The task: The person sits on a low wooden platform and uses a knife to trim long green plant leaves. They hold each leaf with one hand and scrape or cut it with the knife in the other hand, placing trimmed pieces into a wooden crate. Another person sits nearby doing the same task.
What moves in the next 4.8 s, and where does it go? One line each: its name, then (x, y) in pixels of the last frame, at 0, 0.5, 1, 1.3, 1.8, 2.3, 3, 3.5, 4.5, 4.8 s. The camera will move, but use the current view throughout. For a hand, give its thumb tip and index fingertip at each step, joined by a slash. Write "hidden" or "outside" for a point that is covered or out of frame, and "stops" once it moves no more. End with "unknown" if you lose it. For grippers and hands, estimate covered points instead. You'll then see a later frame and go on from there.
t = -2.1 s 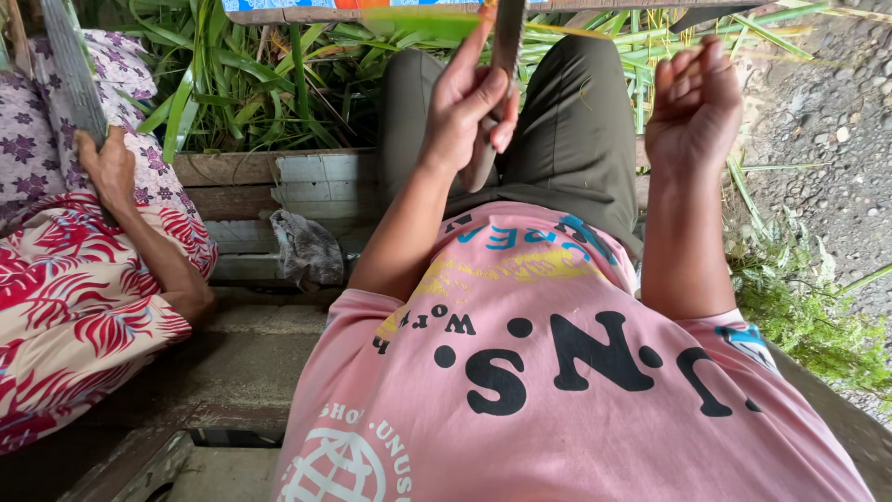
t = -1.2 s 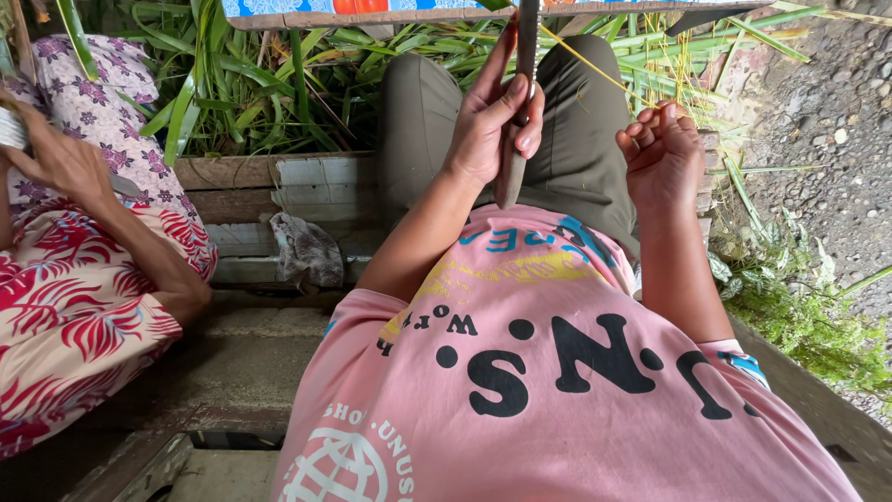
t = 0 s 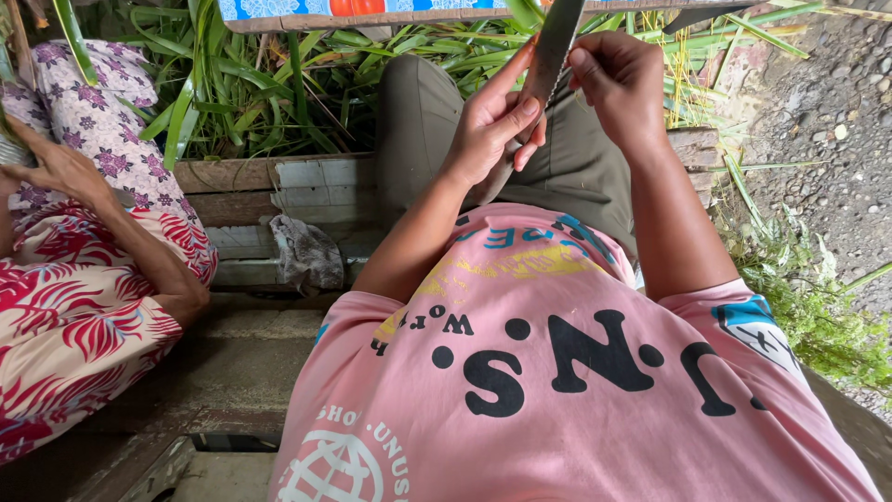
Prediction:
serrated knife with wooden handle: (539, 86) (529, 85) (486, 73) (488, 86) (550, 99) (552, 102) (491, 77) (483, 90) (486, 86) (448, 72)
green palm leaf with yellow midrib: (555, 42) (545, 60) (542, 73) (545, 75) (550, 65) (554, 64) (536, 80) (571, 67) (552, 97) (561, 99)
left hand: (536, 100)/(535, 39) (522, 105)/(517, 50) (488, 75)/(474, 22) (485, 91)/(473, 24) (544, 117)/(544, 47) (545, 118)/(552, 64) (499, 84)/(469, 26) (482, 91)/(478, 51) (488, 84)/(478, 38) (449, 63)/(433, 24)
right hand: (571, 49)/(571, 61) (574, 74)/(570, 88) (590, 97)/(584, 101) (580, 98)/(578, 102) (584, 99)/(586, 106) (591, 92)/(582, 99) (576, 102)/(572, 102) (605, 96)/(600, 94) (565, 105)/(562, 105) (583, 107)/(581, 111)

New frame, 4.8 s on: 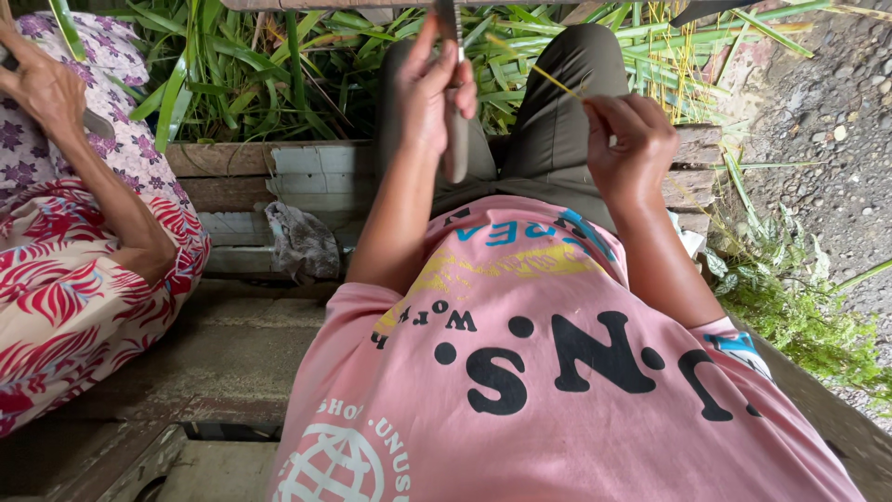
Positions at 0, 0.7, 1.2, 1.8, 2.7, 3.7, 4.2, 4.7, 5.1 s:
serrated knife with wooden handle: (452, 59) (509, 75) (526, 84) (511, 79) (481, 75) (507, 57) (506, 61) (517, 78) (522, 79)
left hand: (453, 50)/(437, 8) (511, 79)/(507, 34) (524, 96)/(518, 32) (516, 77)/(504, 42) (508, 87)/(483, 57) (525, 70)/(507, 42) (524, 79)/(507, 43) (535, 96)/(519, 56) (528, 95)/(524, 64)
right hand: (591, 100)/(589, 104) (572, 90)/(566, 92) (586, 85)/(579, 85) (593, 114)/(588, 110) (864, 54)/(858, 55) outside unknown

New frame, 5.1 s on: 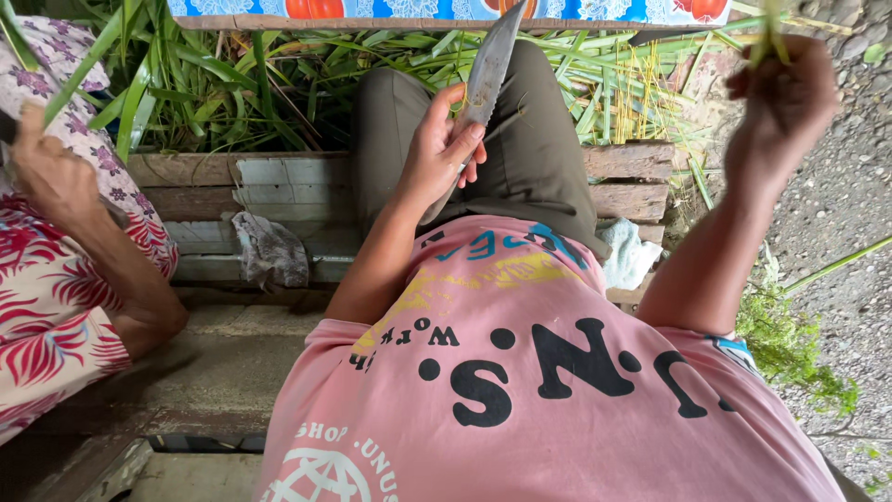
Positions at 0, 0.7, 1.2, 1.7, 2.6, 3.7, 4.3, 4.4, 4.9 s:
serrated knife with wooden handle: (475, 109) (498, 110) (511, 119) (498, 124) (460, 100) (482, 92) (462, 97) (477, 97) (457, 87)
long green palm leaf: (769, 28) (556, 47) (509, 62) (505, 67) (499, 82) (513, 85) (505, 73) (508, 69) (509, 60)
left hand: (481, 125)/(478, 93) (496, 121)/(498, 93) (508, 128)/(510, 83) (490, 137)/(506, 95) (461, 92)/(452, 44) (482, 74)/(456, 34) (458, 72)/(430, 41) (476, 81)/(448, 44) (453, 71)/(429, 36)
right hand: (765, 62)/(763, 57) (568, 70)/(561, 81) (532, 100)/(523, 108) (522, 98)/(519, 109) (528, 131)/(519, 144) (517, 66)/(519, 75) (527, 75)/(529, 79) (518, 69)/(512, 72) (531, 61)/(538, 68)

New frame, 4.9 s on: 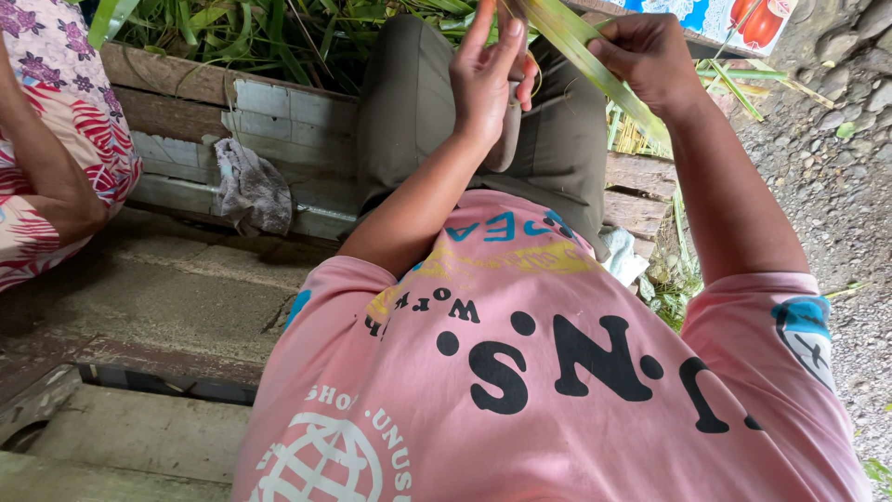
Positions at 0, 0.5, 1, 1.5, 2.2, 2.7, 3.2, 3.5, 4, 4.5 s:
serrated knife with wooden handle: (513, 49) (463, 61) (400, 47) (405, 46) (551, 69) (420, 24) (560, 91) (572, 122) (572, 121) (571, 100)
long green palm leaf: (569, 35) (595, 14) (596, 18) (673, 32) (546, 7) (546, 31) (542, 31) (491, 30) (463, 30) (539, 26)
left hand: (517, 27)/outside (455, 22)/(435, 3) (392, 26)/(389, 16) (391, 14)/outside (555, 60)/(558, 22) outside (563, 99)/(575, 80) (561, 135)/(576, 73) (558, 134)/(575, 82) (573, 103)/(588, 45)
right hand: (587, 42)/(592, 52) (625, 43)/(626, 45) (637, 47)/(633, 50) (685, 50)/(681, 49) (578, 48)/(579, 62) (657, 108)/(652, 115) (599, 97)/(579, 112) (590, 97)/(583, 108) (600, 93)/(608, 121) (612, 74)/(608, 95)

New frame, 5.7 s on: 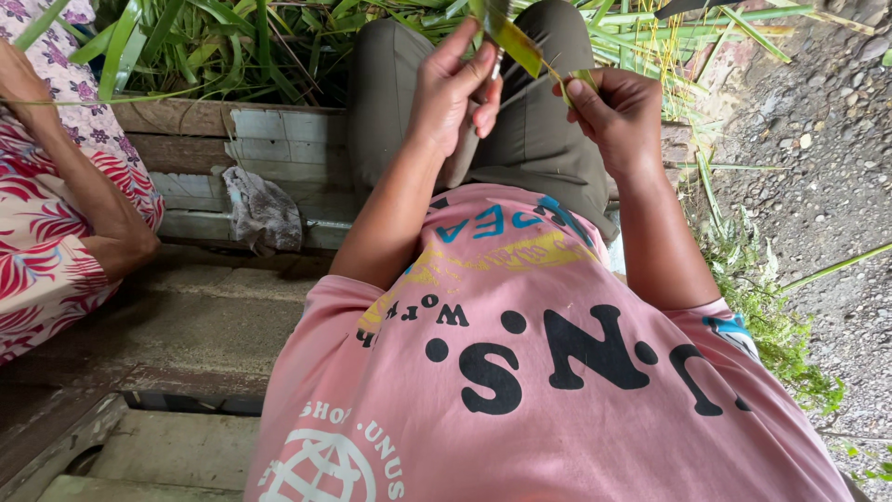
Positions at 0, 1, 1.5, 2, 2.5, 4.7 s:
serrated knife with wooden handle: (488, 59) (480, 54) (469, 59) (505, 36) (473, 24) (538, 120)
long green palm leaf: (510, 38) (505, 35) (489, 35) (491, 11) outside (615, 39)
left hand: (491, 53)/(491, 9) (483, 46)/outside (464, 30)/outside (508, 53)/(495, 1) (480, 41)/outside (541, 116)/(589, 72)
right hand: (568, 83)/(560, 93) (580, 89)/(549, 85) (560, 87)/(553, 74) (524, 29)/(530, 40) (566, 59)/(567, 61) outside

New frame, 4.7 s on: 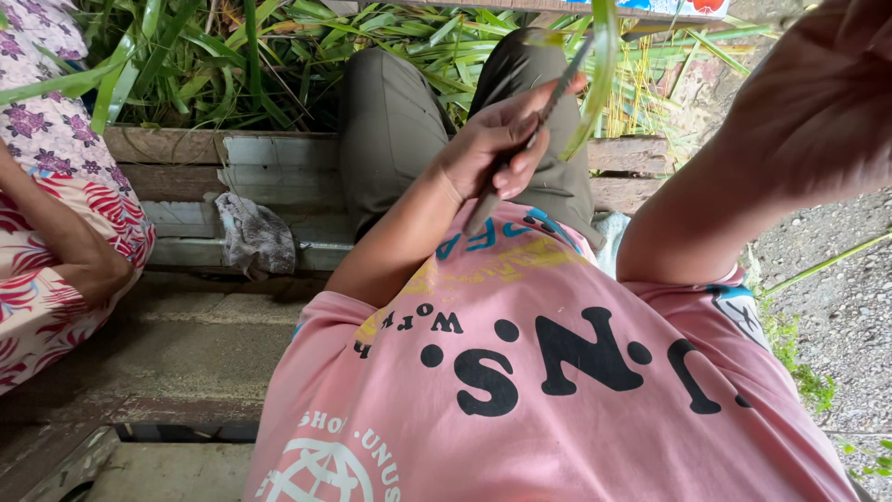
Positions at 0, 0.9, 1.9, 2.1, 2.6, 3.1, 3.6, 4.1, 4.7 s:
serrated knife with wooden handle: (532, 128) (448, 75) (367, 73) (399, 73) (406, 80) (445, 78) (483, 93) (501, 92) (453, 82)
long green palm leaf: (602, 49) (427, 51) (368, 64) (388, 59) (390, 60) (423, 33) (445, 44) (477, 31) (467, 58)
left hand: (536, 123)/(577, 82) (442, 61)/(444, 65) (361, 70)/(344, 55) (395, 68)/(375, 47) (409, 77)/(408, 68) (449, 78)/(424, 29) (486, 98)/(476, 41) (500, 107)/(491, 46) (456, 87)/(446, 44)
right hand: outside (597, 90)/(615, 47) (556, 32)/(565, 2) (514, 32)/(508, 4) (478, 59)/(459, 58) (505, 65)/(496, 74) (499, 73)/(496, 86) (509, 71)/(509, 90) (529, 96)/(524, 99)

